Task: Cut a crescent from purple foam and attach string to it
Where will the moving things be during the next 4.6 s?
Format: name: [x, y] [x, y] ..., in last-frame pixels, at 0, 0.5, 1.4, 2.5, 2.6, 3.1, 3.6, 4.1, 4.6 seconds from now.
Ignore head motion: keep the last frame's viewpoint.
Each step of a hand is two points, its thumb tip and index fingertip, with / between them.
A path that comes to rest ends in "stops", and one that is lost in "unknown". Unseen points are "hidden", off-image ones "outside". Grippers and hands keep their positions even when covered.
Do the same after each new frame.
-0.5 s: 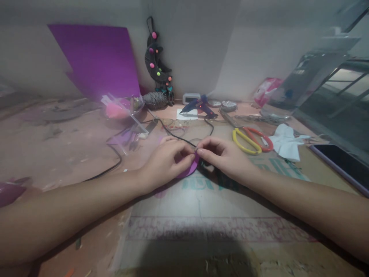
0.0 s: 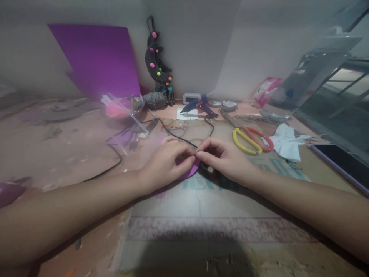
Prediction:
purple foam crescent: [191, 168] [192, 161] [199, 157] [211, 172] [211, 172] [209, 171] [206, 167] [199, 158] [198, 157]
blue hot glue gun: [199, 105] [199, 105] [199, 105] [199, 105] [198, 103] [213, 94] [242, 138] [244, 144] hidden
gray string: [195, 153] [196, 146] [197, 176] [194, 180] [195, 181] [193, 180] [194, 178] [191, 179] [188, 181]
left hand: [193, 158]/[192, 161] [189, 150]/[192, 152] [193, 146]/[193, 151] [193, 146]/[189, 154] [193, 147]/[190, 155] [192, 146]/[187, 155] [189, 146]/[183, 154] [184, 139]/[177, 147] [185, 141]/[178, 150]
right hand: [195, 155]/[198, 156] [197, 151]/[189, 144] [200, 151]/[206, 159] [205, 114]/[207, 105] [200, 115]/[202, 109] [208, 107]/[207, 113] [226, 143]/[230, 144] [225, 150]/[229, 148] unknown

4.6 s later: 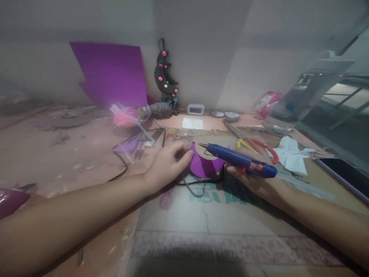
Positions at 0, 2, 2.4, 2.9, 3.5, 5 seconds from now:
purple foam crescent: [204, 168] [205, 170] [206, 170] [205, 170] [206, 170] [223, 201]
left hand: [192, 151]/[185, 160] [193, 155]/[186, 163] [193, 155]/[186, 163] [194, 155]/[186, 163] [194, 155]/[186, 163] [205, 167]/[198, 175]

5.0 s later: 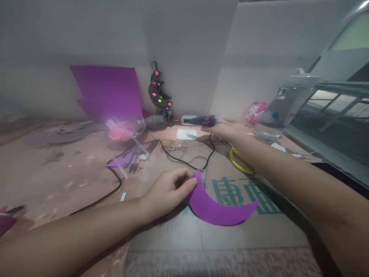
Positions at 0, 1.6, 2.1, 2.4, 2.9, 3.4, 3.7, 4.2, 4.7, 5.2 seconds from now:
purple foam crescent: [216, 213] [203, 141] [203, 161] [203, 172] [202, 190] [193, 176] [194, 178] [195, 195] [197, 206] [193, 203]
gray string: hidden [183, 175] [198, 155] [200, 164] [203, 177] [201, 176] [199, 158] [198, 169] [196, 172] [196, 167]
left hand: [197, 179]/[191, 188] [177, 153]/[174, 157] unknown

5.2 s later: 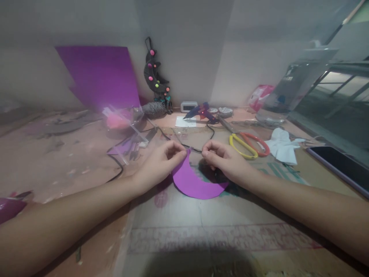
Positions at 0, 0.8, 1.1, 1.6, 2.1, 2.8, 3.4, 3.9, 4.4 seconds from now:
purple foam crescent: [193, 186] [194, 186] [197, 188] [199, 195] [201, 193] [199, 190] [196, 187] [193, 184] [192, 193]
gray string: [196, 152] [197, 155] [195, 154] [196, 160] [193, 157] [193, 160] [194, 156] [194, 151] [195, 152]
left hand: [188, 152]/[185, 155] [188, 153]/[184, 157] [189, 153]/[186, 157] [193, 159]/[196, 155] [192, 157]/[188, 159] [191, 154]/[187, 157] [189, 151]/[185, 155] [188, 150]/[184, 153] [190, 153]/[188, 153]
right hand: [199, 152]/[206, 156] [202, 154]/[200, 149] [197, 154]/[196, 147] [195, 163]/[189, 146] [194, 161]/[191, 157] [193, 164]/[198, 163] [194, 158]/[193, 153] [198, 152]/[202, 160] [197, 150]/[202, 163]

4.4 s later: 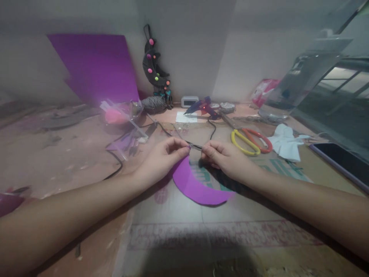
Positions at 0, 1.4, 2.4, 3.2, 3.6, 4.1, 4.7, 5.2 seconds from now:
purple foam crescent: [193, 189] [196, 196] [205, 196] [208, 192] [202, 191] [203, 195] [204, 197] [202, 193]
gray string: [196, 148] [196, 154] [196, 154] [197, 154] [199, 154] [197, 158] [197, 158] [196, 154]
left hand: [191, 149]/[189, 149] [197, 154]/[194, 155] [194, 153]/[195, 155] [195, 156]/[192, 159] [192, 157]/[188, 161] [193, 161]/[190, 164] [194, 161]/[192, 164] [195, 156]/[192, 159]
right hand: [198, 146]/[204, 159] [194, 159]/[195, 157] [193, 161]/[198, 160] [196, 155]/[198, 156] [203, 146]/[202, 145] [196, 156]/[198, 157] stops

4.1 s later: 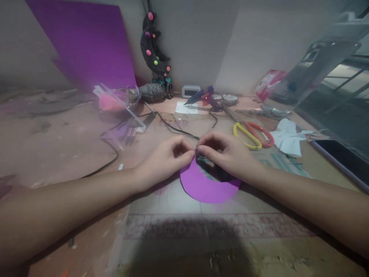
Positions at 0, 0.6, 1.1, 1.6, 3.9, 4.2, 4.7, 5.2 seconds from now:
purple foam crescent: [202, 188] [202, 190] [201, 186] [201, 192] [196, 203] stops
ball of gray yarn: [152, 92] [152, 92] [152, 92] [152, 92] [127, 4] outside hidden hidden
gray string: [197, 150] [197, 150] [196, 147] [197, 146] [189, 160] stops
left hand: [193, 153]/[190, 156] [194, 153]/[192, 156] [196, 147]/[192, 151] [196, 146]/[192, 150] [145, 29]/[129, 3] outside unknown
right hand: [197, 148]/[199, 149] [197, 148]/[198, 151] [196, 148]/[197, 149] [200, 146]/[200, 151] [215, 129]/[213, 131] [216, 122]/[211, 125] [191, 103]/[194, 104] [168, 113]/[173, 115]

